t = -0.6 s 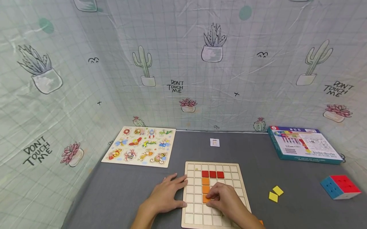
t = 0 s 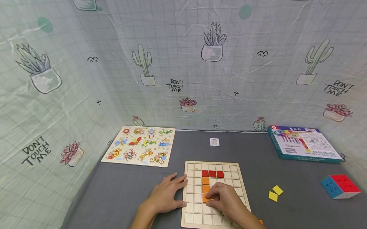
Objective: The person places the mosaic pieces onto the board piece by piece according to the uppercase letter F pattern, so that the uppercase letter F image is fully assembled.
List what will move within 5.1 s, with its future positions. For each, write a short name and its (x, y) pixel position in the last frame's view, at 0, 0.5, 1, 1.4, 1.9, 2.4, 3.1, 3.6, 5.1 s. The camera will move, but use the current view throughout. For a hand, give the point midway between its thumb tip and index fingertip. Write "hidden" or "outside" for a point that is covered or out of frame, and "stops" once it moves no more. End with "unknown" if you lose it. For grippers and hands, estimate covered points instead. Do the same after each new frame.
orange square tile: (261, 222) (261, 222) (261, 222) (261, 222) (260, 225) (257, 210) (217, 209) (210, 210) (207, 208)
right hand: (205, 203) (217, 196) (253, 213) (256, 223) (257, 225) (253, 213) (216, 212) (208, 213) (205, 213)

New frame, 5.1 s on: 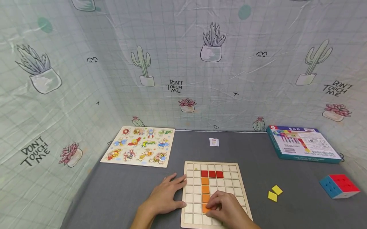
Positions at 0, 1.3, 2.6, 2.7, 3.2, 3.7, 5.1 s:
yellow square tile: (272, 197) hidden (271, 196) (271, 195) (264, 185) (244, 180) (214, 189)
right hand: (205, 213) (246, 192) (267, 198) (266, 198) (261, 186) (243, 184) (213, 193)

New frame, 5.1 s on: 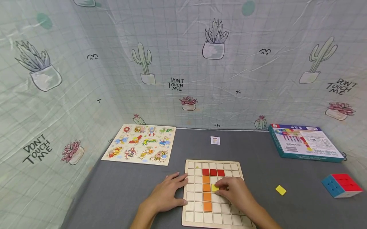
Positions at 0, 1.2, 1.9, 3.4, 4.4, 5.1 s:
yellow square tile: (280, 190) (280, 190) (280, 190) (280, 192) (258, 180) (228, 185)
right hand: (214, 191) (214, 192) (236, 182) (276, 194) (257, 183) (226, 188)

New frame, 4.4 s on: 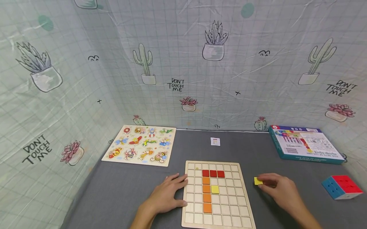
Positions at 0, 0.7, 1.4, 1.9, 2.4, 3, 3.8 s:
yellow square tile: (258, 181) (228, 186) (222, 189) (222, 189) (222, 190) (222, 189) hidden
right hand: (257, 184) (226, 189) (221, 193) stops

